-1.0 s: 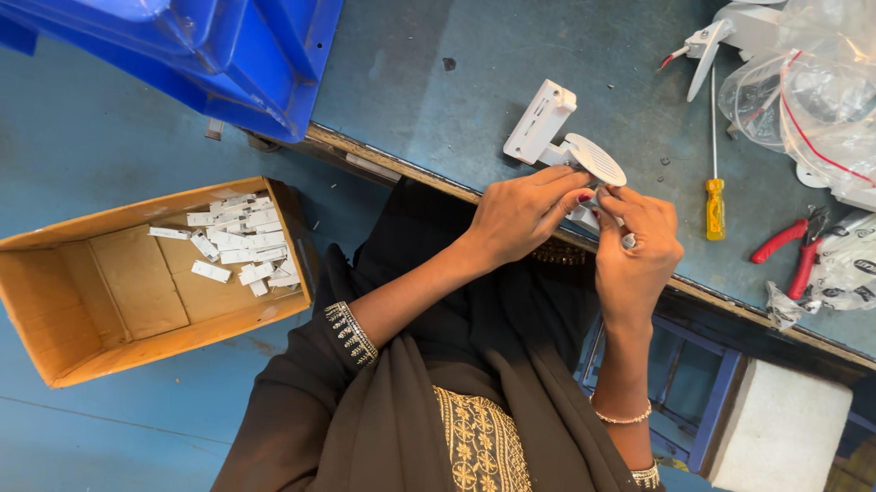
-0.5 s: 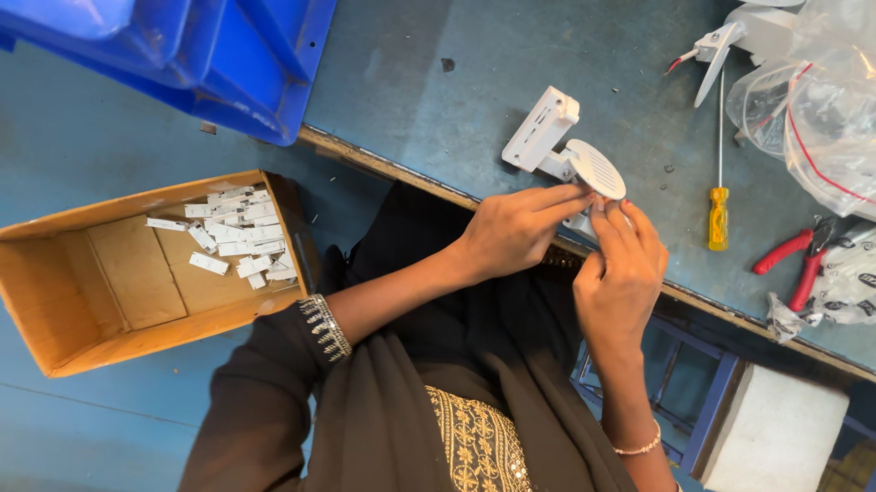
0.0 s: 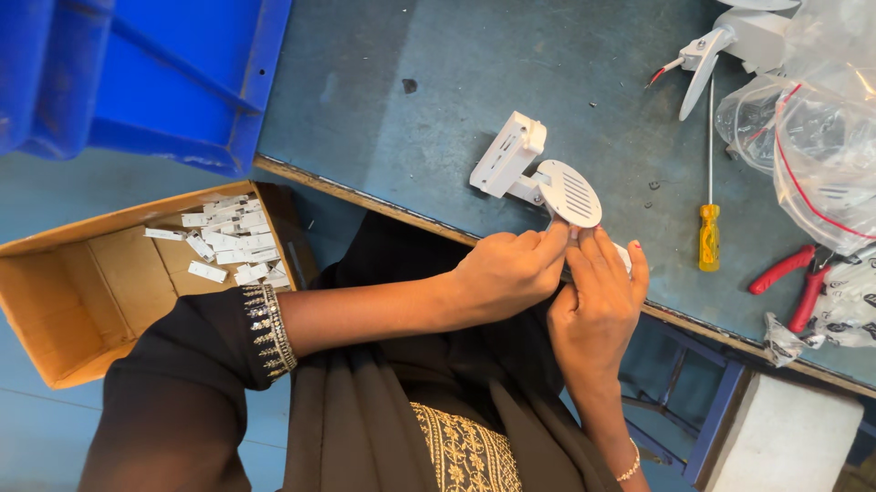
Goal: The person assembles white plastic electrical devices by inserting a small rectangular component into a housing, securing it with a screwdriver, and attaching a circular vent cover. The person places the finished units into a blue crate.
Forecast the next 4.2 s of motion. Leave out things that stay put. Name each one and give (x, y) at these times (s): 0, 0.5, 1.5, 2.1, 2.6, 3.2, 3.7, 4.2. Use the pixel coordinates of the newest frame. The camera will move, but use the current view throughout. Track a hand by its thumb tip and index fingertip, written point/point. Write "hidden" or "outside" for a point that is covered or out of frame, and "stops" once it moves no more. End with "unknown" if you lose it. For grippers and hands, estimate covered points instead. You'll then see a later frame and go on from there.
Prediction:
white plastic electrical device with round vent cover: (553, 189) (543, 182) (552, 176) (553, 179) (569, 173) (601, 164) hidden hidden
left hand: (547, 257)/(557, 233) (540, 253)/(552, 222) (553, 216)/(567, 194) (548, 221)/(569, 198) (575, 219)/(587, 191) (620, 201)/(612, 168) unknown
right hand: (578, 276)/(571, 242) (561, 269)/(566, 239) (564, 238)/(586, 212) (567, 240)/(591, 215) (576, 229)/(602, 206) (714, 227)/(677, 207) (665, 208)/(636, 209) (649, 206)/(632, 205)

